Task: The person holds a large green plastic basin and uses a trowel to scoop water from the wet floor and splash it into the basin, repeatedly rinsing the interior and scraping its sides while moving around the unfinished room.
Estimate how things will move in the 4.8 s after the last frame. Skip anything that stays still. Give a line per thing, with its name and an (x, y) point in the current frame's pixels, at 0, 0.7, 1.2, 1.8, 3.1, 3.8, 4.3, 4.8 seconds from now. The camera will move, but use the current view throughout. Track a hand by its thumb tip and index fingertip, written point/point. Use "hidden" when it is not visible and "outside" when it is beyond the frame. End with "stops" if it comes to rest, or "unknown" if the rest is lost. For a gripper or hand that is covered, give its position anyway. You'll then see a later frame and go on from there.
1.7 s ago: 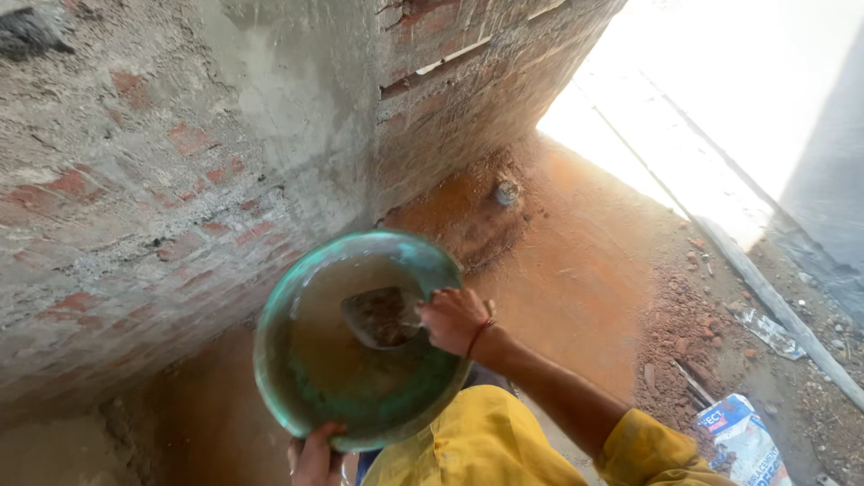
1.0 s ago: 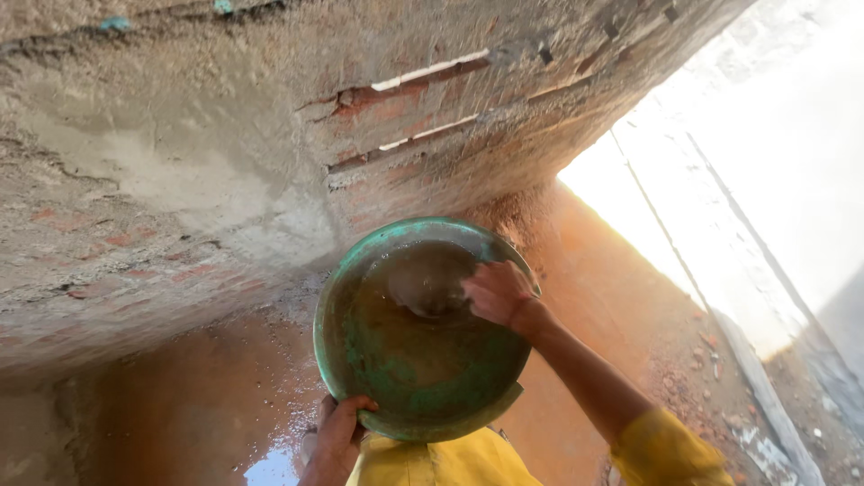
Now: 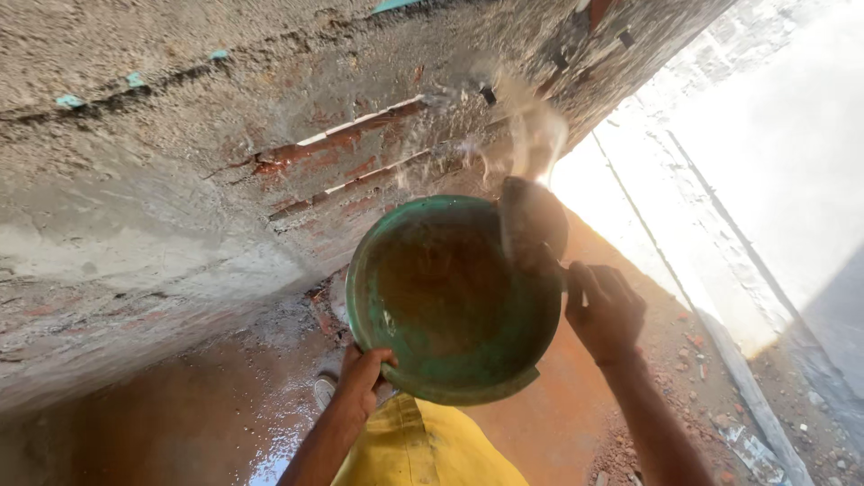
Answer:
green plastic basin: (455, 300) (514, 276) (531, 281) (535, 288) (527, 297) (441, 324) (364, 348) (289, 389)
metal trowel: (535, 228) (614, 182) (548, 258) (553, 289) (624, 211) (432, 226) (367, 296) (288, 345)
left hand: (390, 356)/(386, 343) (445, 311)/(443, 305) (463, 315)/(463, 309) (465, 320)/(464, 312) (456, 332)/(452, 326) (382, 397)/(380, 385) (331, 440)/(332, 429) (275, 480)/(279, 467)
right hand: (569, 276)/(564, 271) (646, 224)/(639, 228) (605, 256)/(597, 262) (595, 294)/(602, 304) (671, 249)/(658, 252) (503, 233)/(496, 227) (396, 268)/(396, 268) (309, 318)/(321, 321)

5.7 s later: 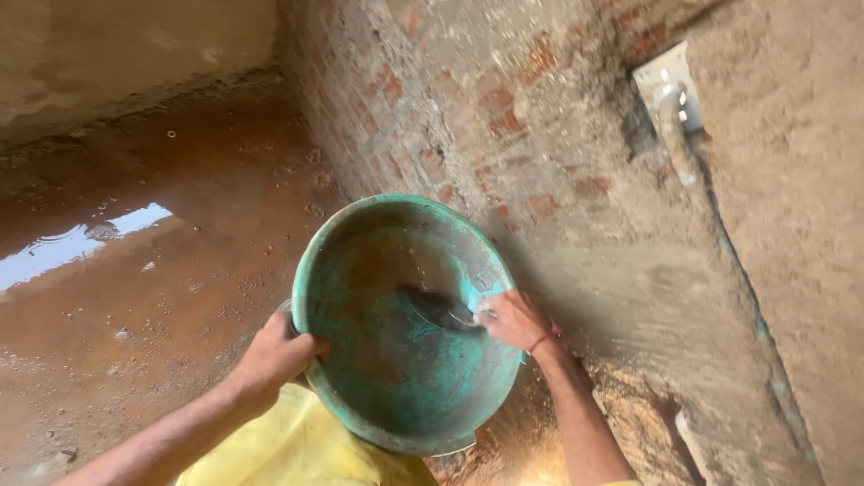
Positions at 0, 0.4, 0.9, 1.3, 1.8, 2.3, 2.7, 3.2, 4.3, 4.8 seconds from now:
green plastic basin: (408, 324) (379, 257) (380, 205) (342, 137) (282, 32) (271, 40) (273, 52) (301, 108) (365, 231) (381, 275)
metal trowel: (443, 311) (558, 104) (398, 124) (415, 43) outside (321, 53) (353, 12) (368, 59) (375, 243) (402, 287)
left hand: (321, 344)/(325, 338) (289, 283)/(297, 278) (285, 230)/(295, 238) (250, 148)/(251, 156) (184, 41)/(200, 60) (181, 45)/(192, 60) (201, 66)/(208, 71) (233, 122)/(237, 122) (298, 219)/(294, 221) (320, 258)/(320, 256)
right hand: (481, 315)/(477, 313) (583, 166)/(583, 159) (456, 127)/(450, 132) (468, 77)/(461, 81) outside (365, 59)/(359, 61) (393, 48)/(388, 54) (393, 88)/(395, 87) (397, 262)/(398, 265) (411, 324)/(412, 323)

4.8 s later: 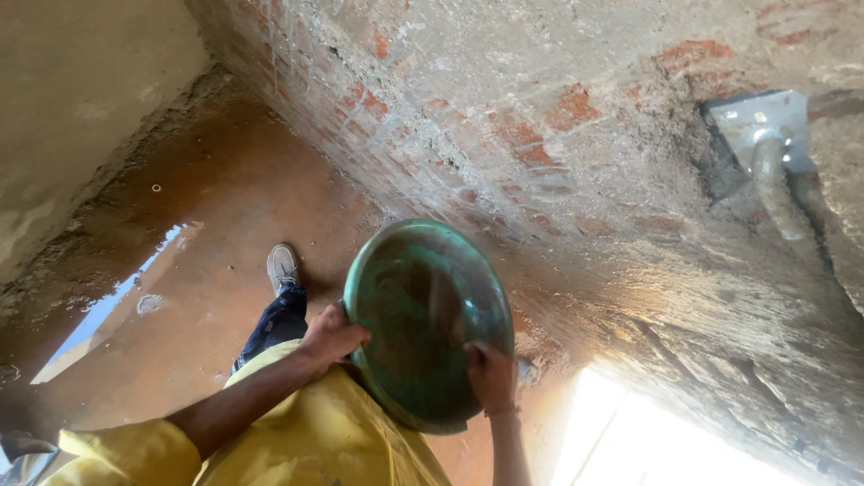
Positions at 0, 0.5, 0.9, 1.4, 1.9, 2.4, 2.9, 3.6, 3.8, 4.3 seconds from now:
green plastic basin: (429, 325) (443, 350) (436, 354) (418, 319) (402, 294) (375, 293) (284, 317) (189, 317) stops
metal trowel: (448, 311) (534, 323) (436, 331) (431, 294) (414, 177) (372, 236) (361, 234) (268, 171) (240, 188) (264, 171)
left hand: (366, 335)/(363, 325) (380, 355)/(374, 348) (369, 358)/(360, 346) (359, 350)/(346, 337) (347, 341)/(339, 333) (334, 351)/(336, 344) (268, 384)/(262, 377) (166, 360)/(165, 354) (164, 358)/(164, 356) (158, 359)/(157, 355)
right hand: (470, 348)/(469, 344) (538, 368)/(535, 364) (463, 347)/(471, 347) (465, 309)/(463, 307) (454, 207)/(454, 205) (400, 232)/(402, 230) (388, 264)/(402, 275) (281, 185)/(281, 180) (256, 205)/(256, 198) (276, 189)/(279, 185)

